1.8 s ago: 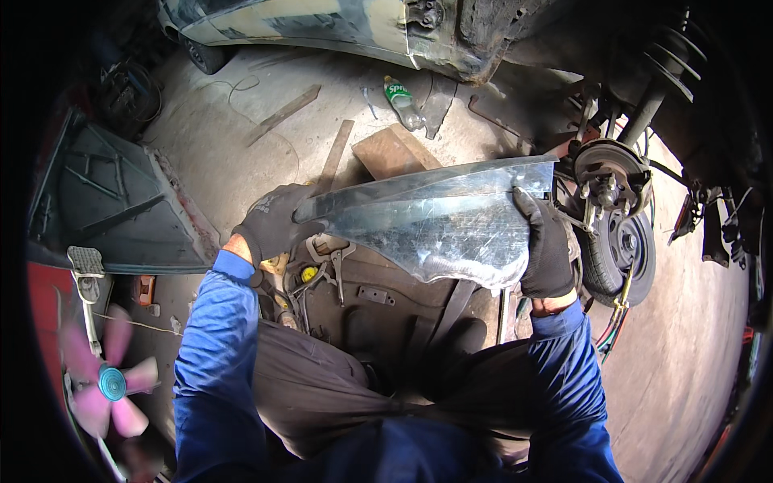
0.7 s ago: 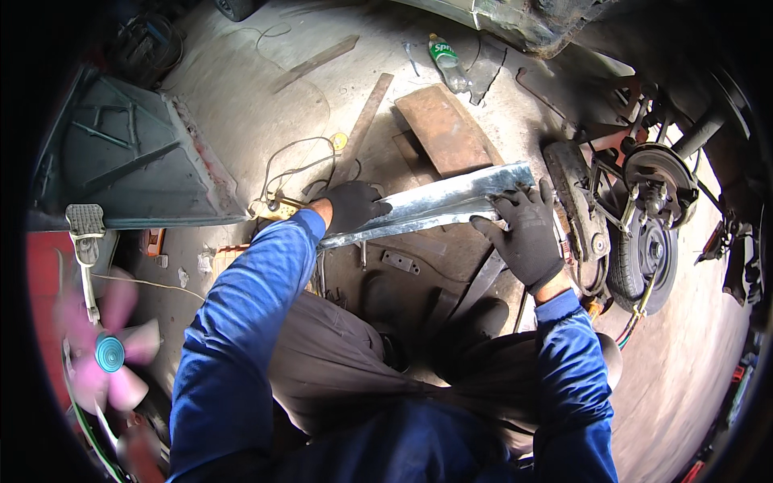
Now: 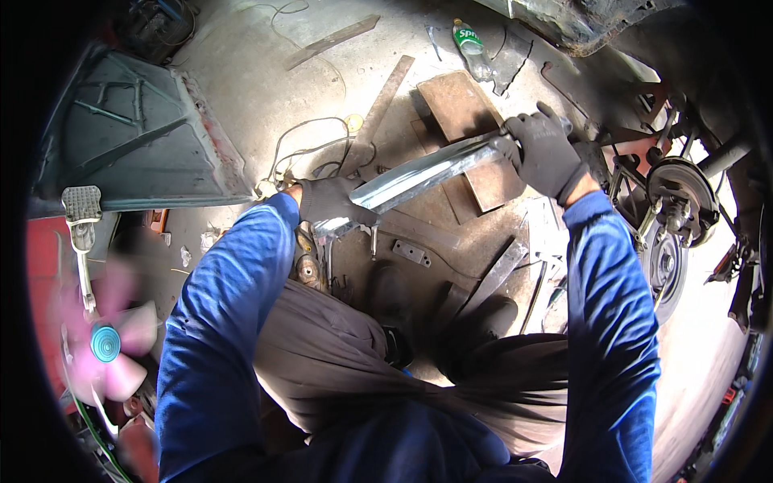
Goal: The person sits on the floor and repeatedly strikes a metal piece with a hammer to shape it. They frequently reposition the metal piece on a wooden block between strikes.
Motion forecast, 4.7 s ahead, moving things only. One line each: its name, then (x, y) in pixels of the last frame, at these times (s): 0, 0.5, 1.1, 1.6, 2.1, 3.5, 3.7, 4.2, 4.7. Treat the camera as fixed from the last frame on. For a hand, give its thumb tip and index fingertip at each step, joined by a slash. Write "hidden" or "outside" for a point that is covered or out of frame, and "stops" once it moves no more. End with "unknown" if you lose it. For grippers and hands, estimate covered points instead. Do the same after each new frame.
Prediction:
tapered shiny sheet metal panel: (435, 173) (456, 141) (468, 134) (471, 134) (474, 131) (467, 143) (464, 145) (469, 138) (476, 146)
flat rusty steel bar: (492, 280) (492, 280) (498, 271) (498, 269) (496, 265) (494, 118) (488, 139) (480, 64) (490, 84)
left hand: (377, 223)/(368, 205) (414, 208)/(402, 186) (454, 196)/(454, 215) (462, 189)/(457, 197) (473, 190)/(462, 200) (464, 193)/(458, 191) (462, 188)/(456, 196) (460, 197)/(457, 196) (458, 204)/(455, 201)
right hand: (497, 143)/(510, 132) (512, 142)/(542, 124) (471, 282)/(479, 288) (465, 285)/(474, 291) (469, 279)/(486, 289) (515, 204)/(539, 164) (509, 196)/(521, 163) (531, 171)/(545, 124) (541, 174)/(547, 135)

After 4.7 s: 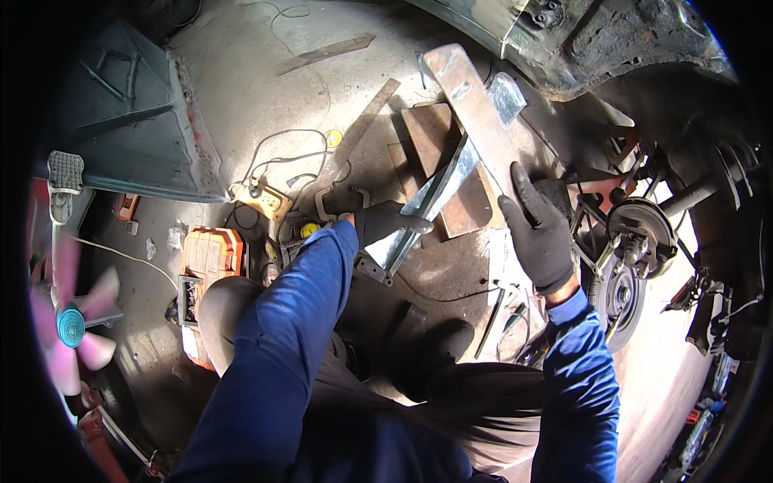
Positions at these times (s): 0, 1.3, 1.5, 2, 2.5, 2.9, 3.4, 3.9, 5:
tapered shiny sheet metal panel: (449, 175) (427, 171) (450, 184) (449, 180) (439, 170) (475, 156) (489, 133) (254, 209) (382, 216)
flat rusty steel bar: (478, 124) (461, 268) stops
left hand: (427, 229)/(423, 225) (367, 230)/(433, 272) (412, 275)/(450, 304) (444, 293)/(433, 260) (414, 283)/(400, 241) (404, 286)/(387, 239) (412, 275)/(389, 228) (166, 166)/(237, 131) (386, 233)/(366, 212)
right hand: (509, 207)/(519, 172) (474, 244)/(458, 238) (448, 249)/(450, 217) (442, 241)/(448, 226) (426, 238)/(433, 222) (471, 193)/(463, 206) (453, 208)/(451, 200) (394, 227)/(381, 183) (526, 274)/(537, 257)

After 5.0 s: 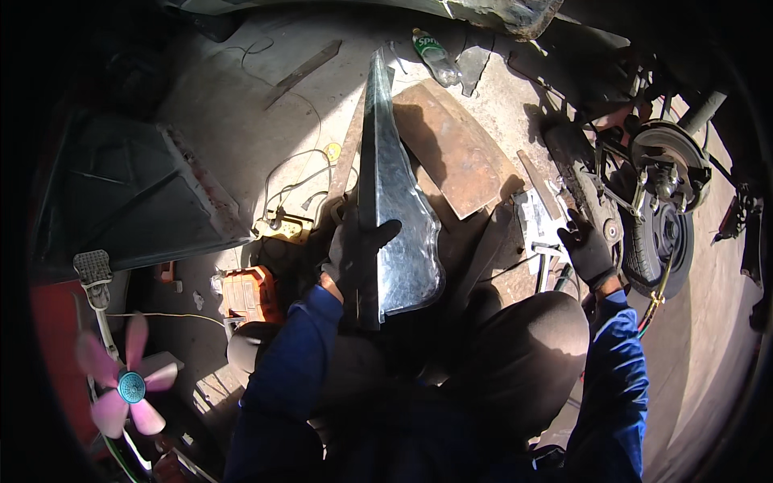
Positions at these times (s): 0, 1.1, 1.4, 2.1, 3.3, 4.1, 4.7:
tapered shiny sheet metal panel: (389, 211) (376, 180) (378, 169) (388, 165) (386, 165) (385, 165) (362, 203)
metal-handled hammer: (543, 268) (547, 270) (558, 227) (425, 106) (422, 106) (426, 116) (455, 154)
left hand: (396, 227)/(374, 212) (367, 192)/(367, 180) (372, 173)/(366, 174) (398, 178)/(355, 170) (394, 162)/(351, 153) (397, 178)/(355, 166) (334, 172)/(354, 182)
right hand: (558, 231)/(566, 210) (543, 290)/(542, 295) (556, 257)/(553, 265) (449, 133)/(440, 104) (446, 133)/(438, 104) (452, 138)/(444, 112) (471, 183)/(469, 160)

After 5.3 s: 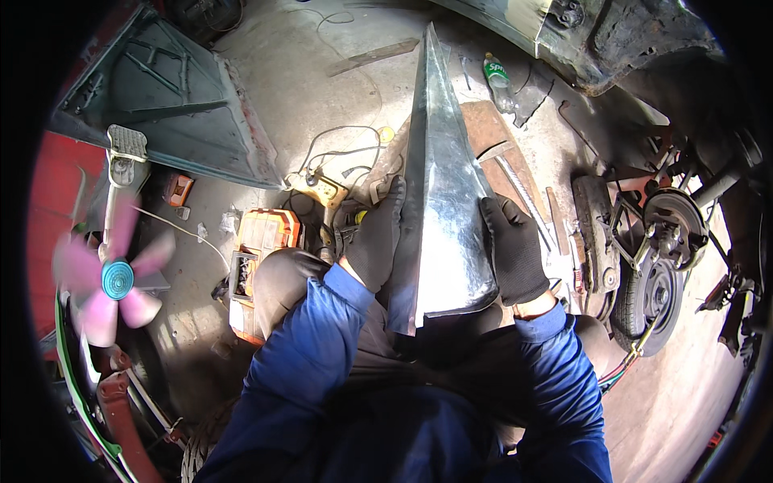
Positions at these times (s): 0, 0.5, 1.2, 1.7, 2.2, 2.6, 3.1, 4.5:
tapered shiny sheet metal panel: (440, 199) (437, 228) (433, 287) (413, 280) (435, 250) (441, 199) (456, 200) (389, 283)
left hand: (393, 182)/(414, 190) (387, 229)/(407, 223) (392, 302)/(396, 282) (370, 290)/(372, 269) (371, 231)/(415, 239) (399, 171)/(404, 153) (417, 171)/(428, 155) (357, 232)/(390, 246)
right hand: (482, 203)/(471, 210) (475, 253)/(458, 253) (451, 315)/(435, 306) (435, 293)/(410, 296) (465, 272)/(448, 274) (466, 251)/(458, 244) (477, 209)/(468, 237) (398, 271)/(392, 304)

